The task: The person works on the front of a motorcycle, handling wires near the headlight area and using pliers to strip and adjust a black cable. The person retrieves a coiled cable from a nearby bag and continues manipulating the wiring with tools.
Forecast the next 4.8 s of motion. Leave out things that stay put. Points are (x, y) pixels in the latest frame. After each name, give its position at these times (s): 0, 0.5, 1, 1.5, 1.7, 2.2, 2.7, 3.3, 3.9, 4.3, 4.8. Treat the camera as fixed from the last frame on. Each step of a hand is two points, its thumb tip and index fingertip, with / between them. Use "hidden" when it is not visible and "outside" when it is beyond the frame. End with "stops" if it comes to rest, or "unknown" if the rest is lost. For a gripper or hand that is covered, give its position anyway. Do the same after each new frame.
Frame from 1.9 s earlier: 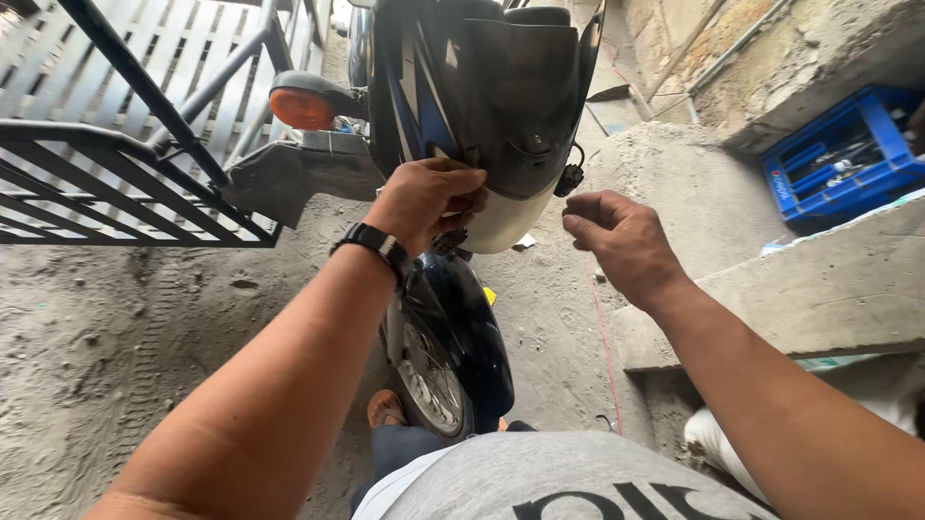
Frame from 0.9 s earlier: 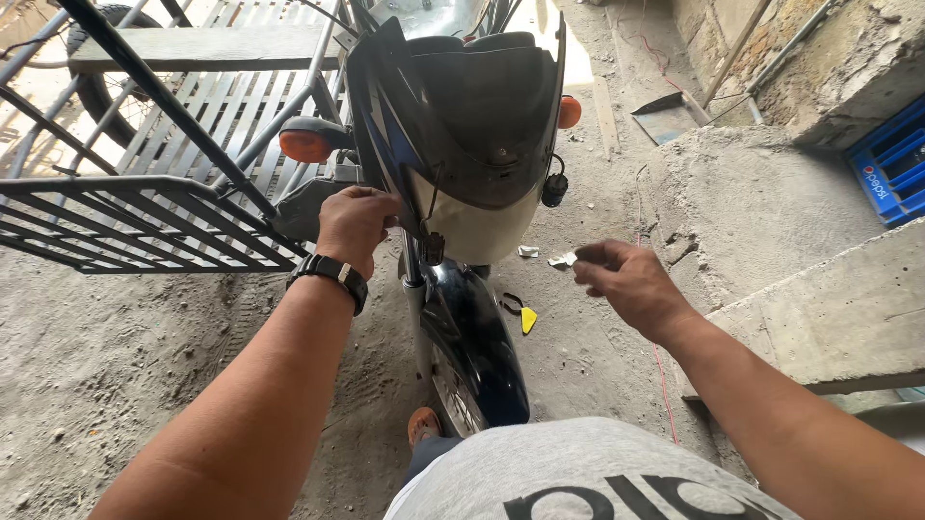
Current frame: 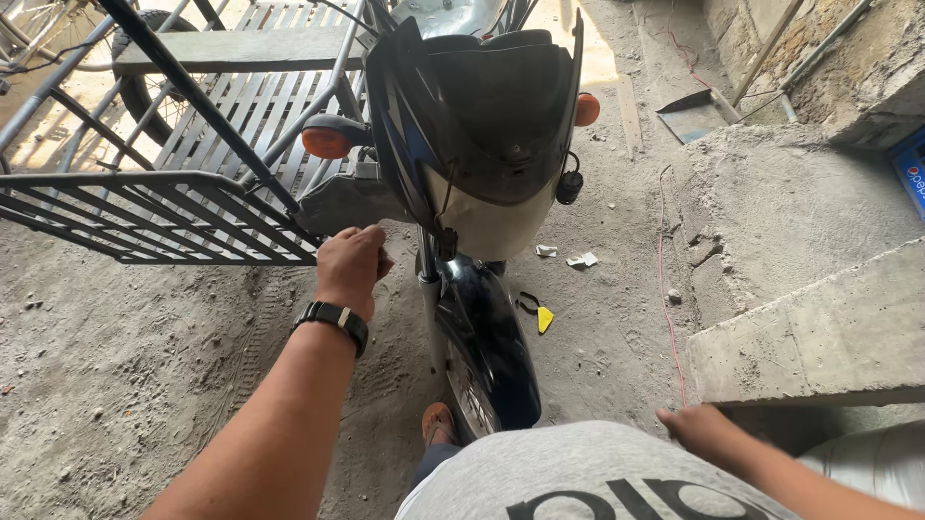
left hand: (378, 231)/(379, 243) (395, 232)/(397, 243) (451, 262)/(446, 266) (549, 244)/(547, 270) (580, 260)/(573, 268) (568, 268)/(563, 285) (543, 279)/(539, 285) (499, 277)/(517, 278) (547, 261)/(544, 281) (632, 307)/(622, 315) (758, 384)/(741, 394)
right hand: (652, 417)/(671, 428) (659, 399)/(657, 401) (604, 319)/(608, 326) (654, 311)/(653, 328) (669, 332)/(665, 337) (641, 350)/(635, 343) (609, 337)/(603, 341) (574, 317)/(573, 308) (612, 336)/(608, 335) (734, 423)/(738, 410) (908, 498)/(913, 497)

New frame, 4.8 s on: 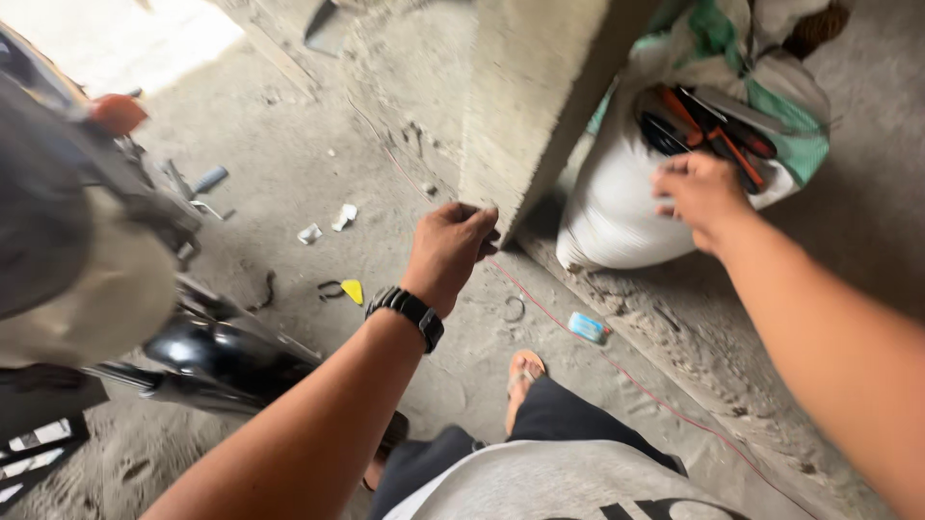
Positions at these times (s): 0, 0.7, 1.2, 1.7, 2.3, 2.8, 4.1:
coil of black cable: (671, 129) (671, 129) (671, 129) (641, 87) (642, 86) (662, 63) (509, 64)
bunch of orange and black hand tools: (718, 130) (683, 105) (664, 71) (679, 52) (673, 66) (722, 36) (682, 101)
left hand: (492, 209)/(495, 223) (626, 168)/(621, 184) (628, 121)/(617, 134) (624, 135)/(617, 141) (638, 132)/(622, 127) (631, 93)/(602, 64) (439, 122)/(424, 109)
right hand: (653, 177)/(657, 172) (664, 150)/(688, 111) (651, 130)/(664, 71) (657, 125)/(664, 73) (648, 120)/(648, 77) (684, 83)/(714, 29) (676, 139)/(692, 88)

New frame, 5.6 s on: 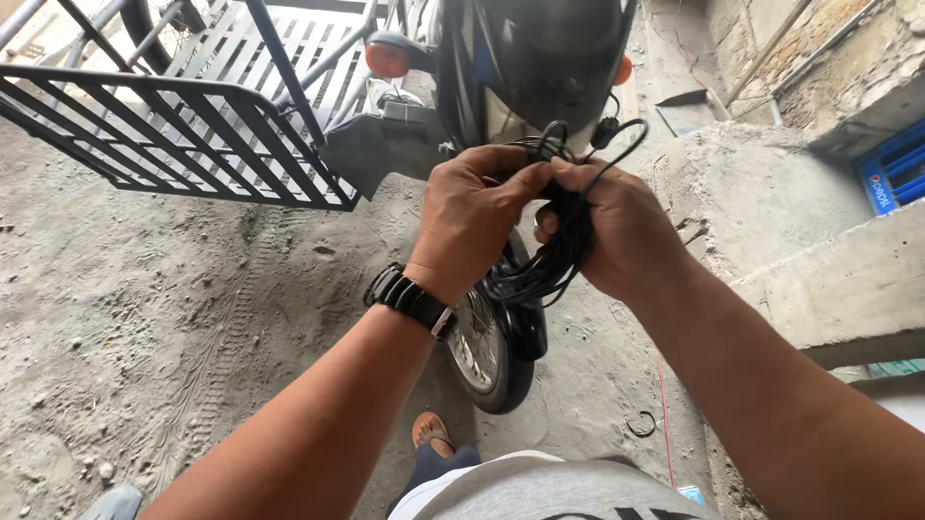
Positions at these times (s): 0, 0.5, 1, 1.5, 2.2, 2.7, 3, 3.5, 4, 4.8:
coil of black cable: (546, 224) (485, 200) (517, 189) (497, 168) (454, 151) (411, 125) (386, 140) (396, 155) (410, 136) (412, 121)
left hand: (539, 165)/(536, 160) (428, 121)/(443, 131) (441, 143)/(451, 147) (446, 132)/(446, 147) (186, 44)/(203, 47) (379, 136)/(371, 143) (291, 59)/(314, 61) outside outside (294, 216)/(294, 243)
right hand: (569, 160)/(545, 167) (531, 109)/(496, 136) (543, 102)/(512, 134) (500, 94)/(491, 113) (493, 47)/(480, 90) (409, 29)/(403, 63) (369, 76)/(367, 80) (397, 112)/(399, 111) (407, 110)/(409, 114) (399, 37)/(398, 72)

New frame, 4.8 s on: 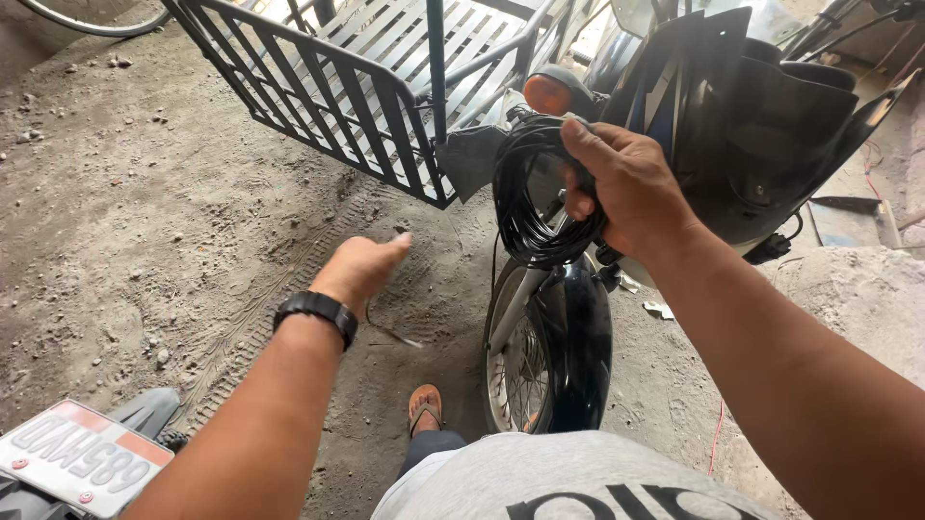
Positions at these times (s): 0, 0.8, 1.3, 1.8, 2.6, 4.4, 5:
coil of black cable: (549, 191) (465, 212) (284, 134) (277, 155) (252, 210) hidden (456, 142)
left hand: (405, 232)/(394, 253) (451, 164)/(453, 168) (216, 100)/(207, 96) (214, 128)/(210, 129) (192, 189)/(181, 186) (241, 49)/(282, 42) (400, 110)/(422, 134)
right hand: (576, 122)/(559, 148) (556, 162)/(540, 172) (585, 184)/(569, 194) (654, 148)/(589, 179) (774, 54)/(716, 63) (495, 55)/(497, 51) (442, 114)/(445, 107)

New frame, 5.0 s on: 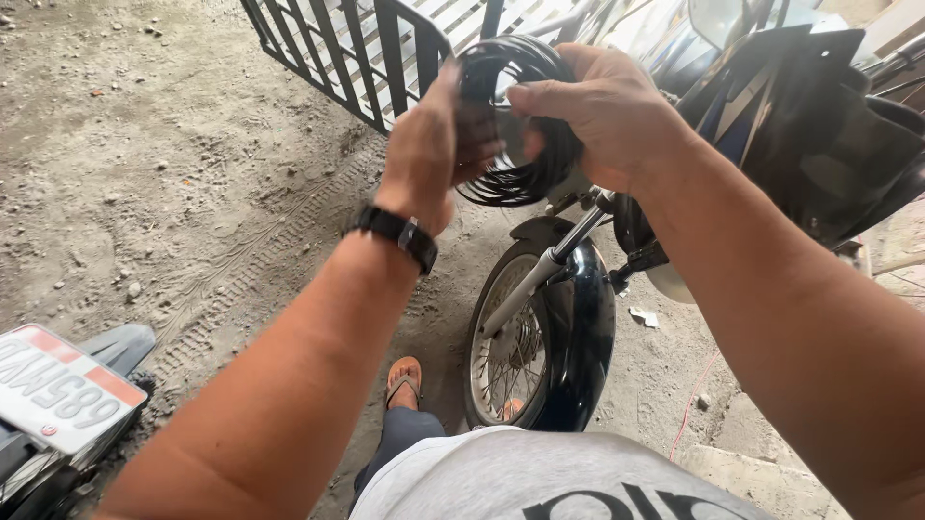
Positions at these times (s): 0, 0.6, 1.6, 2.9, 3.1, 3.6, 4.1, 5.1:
coil of black cable: (513, 121) (602, 115) (764, 91) (726, 248) (618, 207) (608, 225) (759, 198) (749, 116)
left hand: (462, 76)/(471, 107) (525, 186)/(519, 183) (237, 36)/(225, 30) (395, 62)/(419, 65) (531, 177)/(535, 188) (496, 252)/(472, 255) (314, 282)/(309, 291) (309, 107)/(297, 112)
right hand: (515, 89)/(515, 83) (633, 58)/(628, 62) (808, 49)/(796, 73) (758, 193)/(756, 217) (636, 174)/(636, 171) (624, 184)/(628, 179) (815, 143)/(822, 151) (861, 46)/(866, 72)

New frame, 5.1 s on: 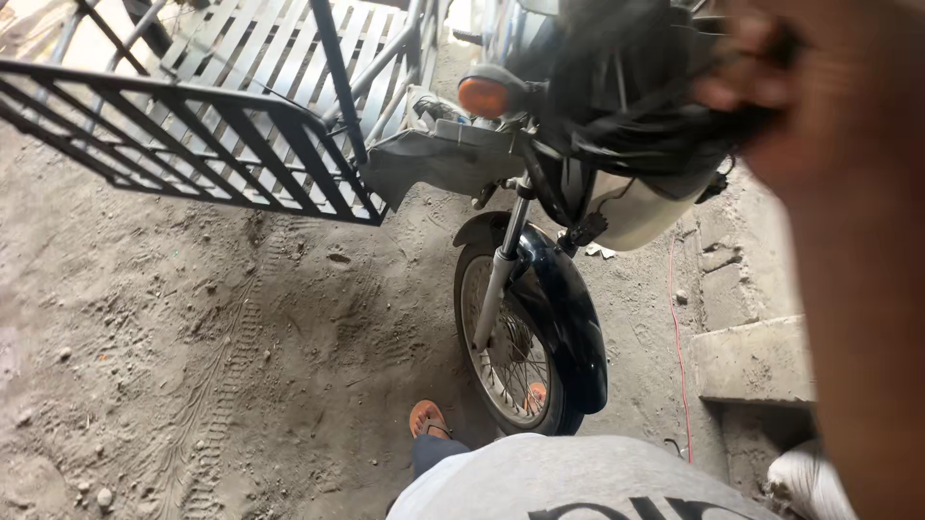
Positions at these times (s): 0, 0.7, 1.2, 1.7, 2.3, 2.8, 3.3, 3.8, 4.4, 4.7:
coil of black cable: (658, 87) (539, 177) (565, 248) (681, 260) (634, 275) (659, 289) (697, 209) (788, 325) (808, 367) (862, 383)
left hand: (192, 224)/(180, 234) (457, 222)/(499, 246) (517, 213)/(538, 237) (311, 216)/(324, 216) (544, 210)/(550, 228) (644, 264)/(636, 267) (605, 345)/(581, 331) (686, 292)/(685, 267) (750, 414)/(732, 408) (646, 405)/(640, 400)
right hand: (765, 18)/(780, 43) (541, 147)/(540, 140) (557, 233)/(558, 227) (703, 236)/(706, 237) (656, 273)/(640, 256) (713, 198)/(660, 236) (866, 149)/(782, 191) (860, 284)/(825, 301) (854, 324)/(838, 332) outside/(920, 363)

